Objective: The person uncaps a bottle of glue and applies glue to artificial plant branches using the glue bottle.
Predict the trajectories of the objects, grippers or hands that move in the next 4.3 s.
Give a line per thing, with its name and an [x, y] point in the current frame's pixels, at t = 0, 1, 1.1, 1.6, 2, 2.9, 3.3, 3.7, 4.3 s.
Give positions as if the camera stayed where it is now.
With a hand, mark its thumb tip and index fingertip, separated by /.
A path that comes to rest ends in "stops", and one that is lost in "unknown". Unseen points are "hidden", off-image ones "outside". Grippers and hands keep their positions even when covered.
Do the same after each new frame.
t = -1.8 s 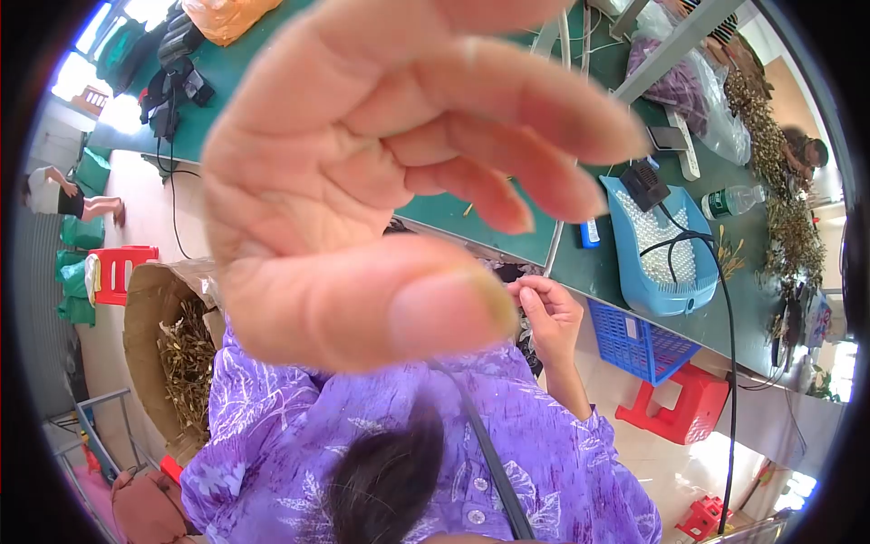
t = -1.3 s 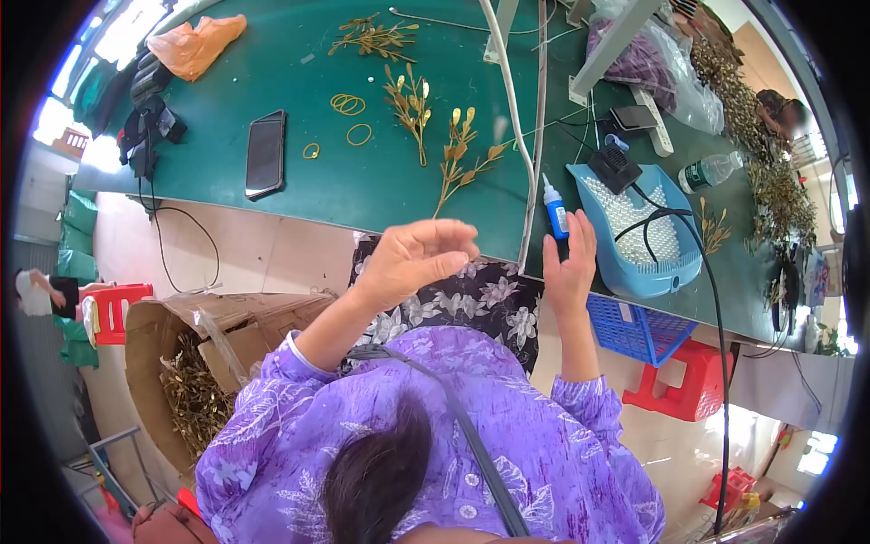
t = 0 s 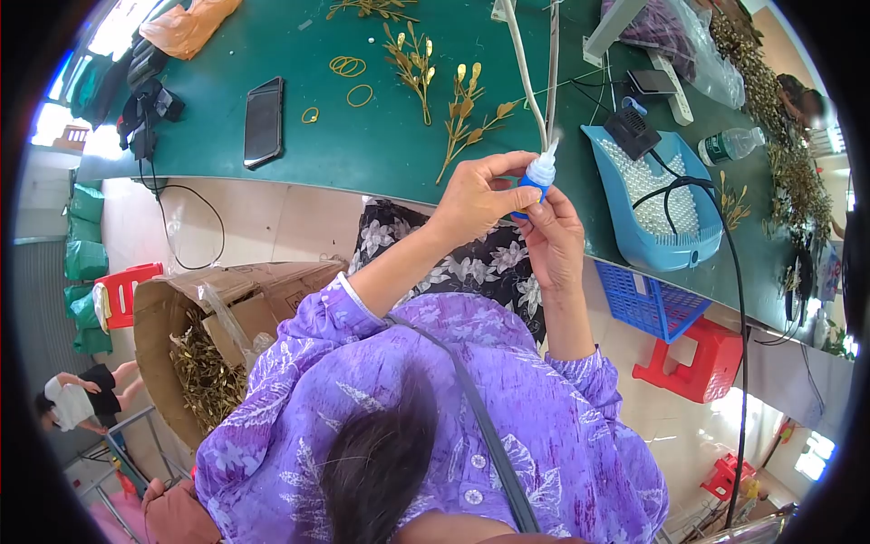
blue glue bottle with white nozzle: [534, 184] [517, 196] [516, 197] [516, 198] [519, 199] [512, 209] [502, 211] [520, 209] [522, 205]
left hand: [536, 197]/[535, 160] [517, 177]/[525, 155] [514, 176]/[526, 154] [518, 181]/[517, 146] [525, 188]/[525, 147] [511, 199]/[515, 161] [506, 200]/[514, 165] [451, 159]/[440, 137] [450, 148]/[439, 130]
right hand: [536, 205]/[539, 183] [524, 213]/[526, 191] [525, 213]/[524, 192] [523, 215]/[528, 194] [524, 217]/[527, 197] [518, 226]/[522, 205] [511, 228]/[513, 208] [527, 220]/[526, 204] [531, 214]/[526, 203]

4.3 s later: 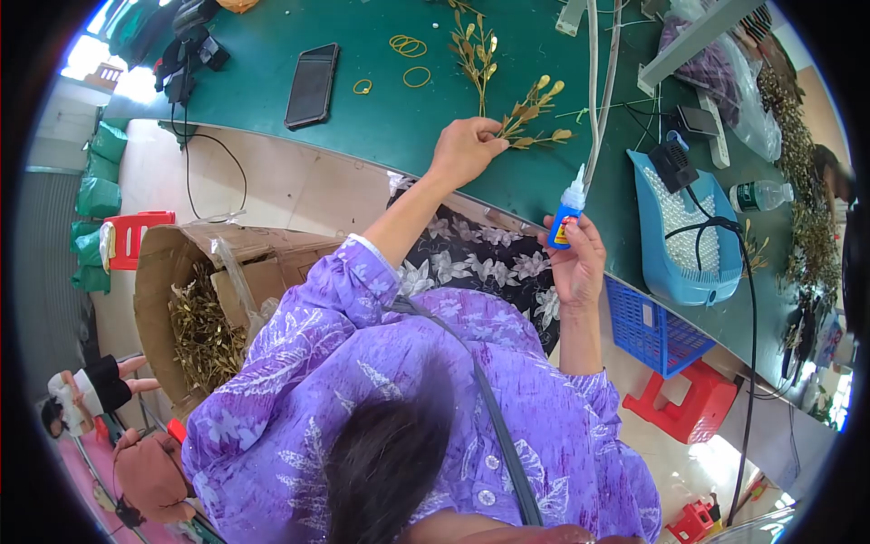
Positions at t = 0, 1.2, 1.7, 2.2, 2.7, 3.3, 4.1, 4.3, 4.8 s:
blue glue bottle with white nozzle: [568, 215] [564, 210] [583, 196] [566, 190] stops
left hand: [503, 146]/[494, 126] [494, 168]/[486, 147] stops
right hand: [574, 226]/[569, 214] [569, 221]/[566, 202] [585, 211]/[586, 191] [569, 205]/[571, 187] [572, 201]/[572, 185] [573, 202]/[573, 188] [579, 203]/[575, 189] [574, 200]/[573, 191] [573, 196]/[574, 189]

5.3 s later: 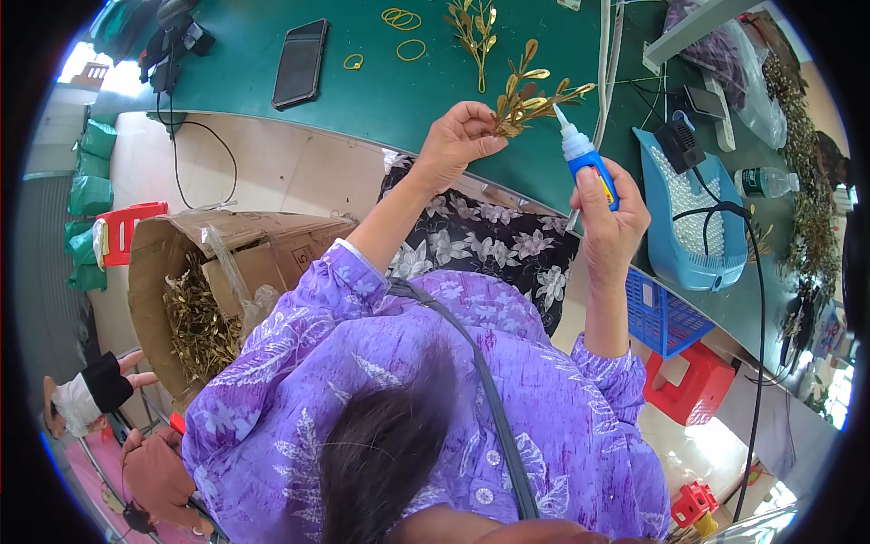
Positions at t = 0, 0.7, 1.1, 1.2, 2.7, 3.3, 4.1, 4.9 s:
blue glue bottle with white nozzle: [586, 163] [614, 167] [616, 165] [616, 167] [633, 150] [638, 147] [633, 135] [621, 121]
right hand: [586, 173]/[588, 163] [614, 185]/[627, 165] [619, 184]/[634, 165] [619, 186]/[634, 166] [652, 158]/[640, 149] [650, 153]/[635, 131] [632, 136]/[641, 125] [621, 117]/[639, 115]

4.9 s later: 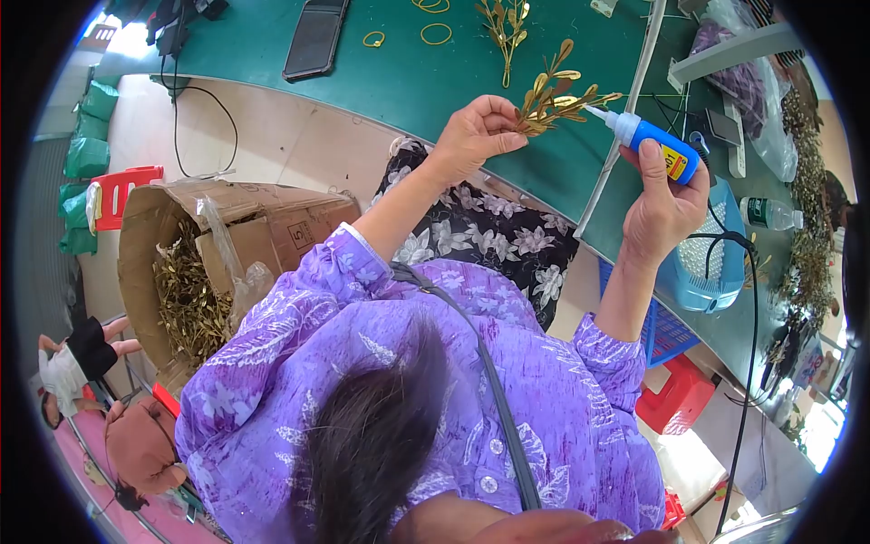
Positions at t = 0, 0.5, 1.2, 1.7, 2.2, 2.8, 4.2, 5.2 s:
blue glue bottle with white nozzle: [652, 146] [652, 145] [655, 150] [669, 157] [627, 150] [608, 143] [653, 188] [644, 200]
gold artificial leafy branch: [551, 99] [552, 101] [553, 104] [551, 100] [546, 104] [560, 119] [556, 115] [556, 124]
right hand: [654, 142]/[670, 142] [653, 143]/[670, 143] [653, 146]/[673, 147] [677, 160]/[684, 156] [641, 162]/[634, 142] [632, 153]/[606, 118] [656, 200]/[666, 182] [639, 207]/[665, 191]

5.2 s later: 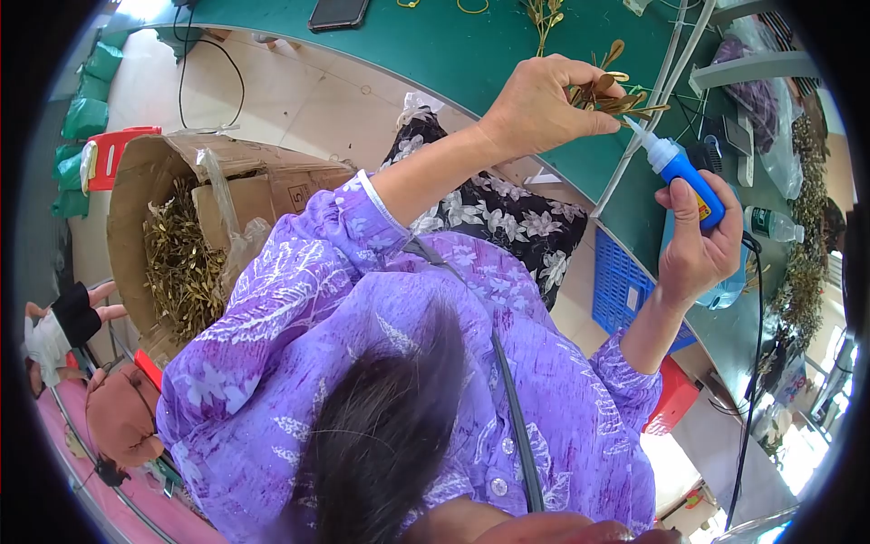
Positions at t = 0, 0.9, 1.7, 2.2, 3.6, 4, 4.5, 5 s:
blue glue bottle with white nozzle: [682, 178] [676, 179] [669, 175] [667, 173] [708, 155] [691, 133] [684, 126] [682, 123]
right hand: [680, 183]/[701, 173] [675, 181]/[697, 174] [664, 179]/[687, 167] [653, 165]/[684, 155] [763, 134]/[731, 120] [746, 108]/[713, 125] [729, 94]/[704, 127] [726, 89]/[703, 126]

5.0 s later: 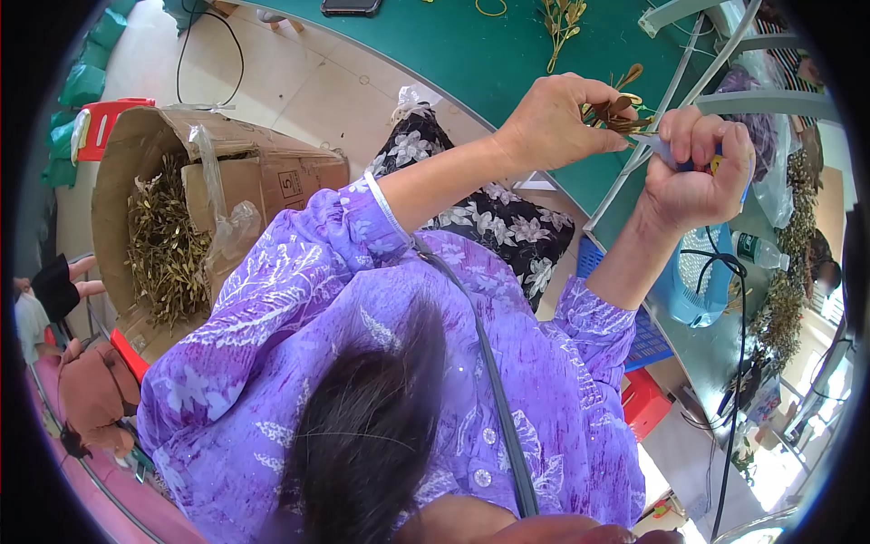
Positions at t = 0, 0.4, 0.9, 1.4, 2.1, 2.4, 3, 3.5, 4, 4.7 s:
blue glue bottle with white nozzle: [693, 155] [693, 158] [689, 155] [703, 166] [665, 156] [657, 174] [626, 179] [612, 181] [611, 183] [609, 201]
gold artificial leafy branch: [616, 113] [616, 114] [615, 113] [612, 107] [608, 100] [608, 105] [577, 109] stops
left hand: [624, 149]/[627, 116] [623, 150]/[626, 118] [623, 147]/[625, 117] [621, 140]/[620, 108] [621, 135]/[620, 101] [622, 138]/[623, 104] [588, 68]/[577, 51] [591, 75]/[565, 36] [614, 149]/[618, 121] [617, 211]/[631, 170]
right hand: [740, 130]/[712, 160] [739, 131]/[709, 161] [737, 132]/[709, 153] [764, 164]/[740, 161] [720, 170]/[687, 136] [682, 180]/[664, 155] [640, 193]/[626, 162] [623, 199]/[616, 168] [621, 201]/[613, 172] [623, 212]/[610, 192]

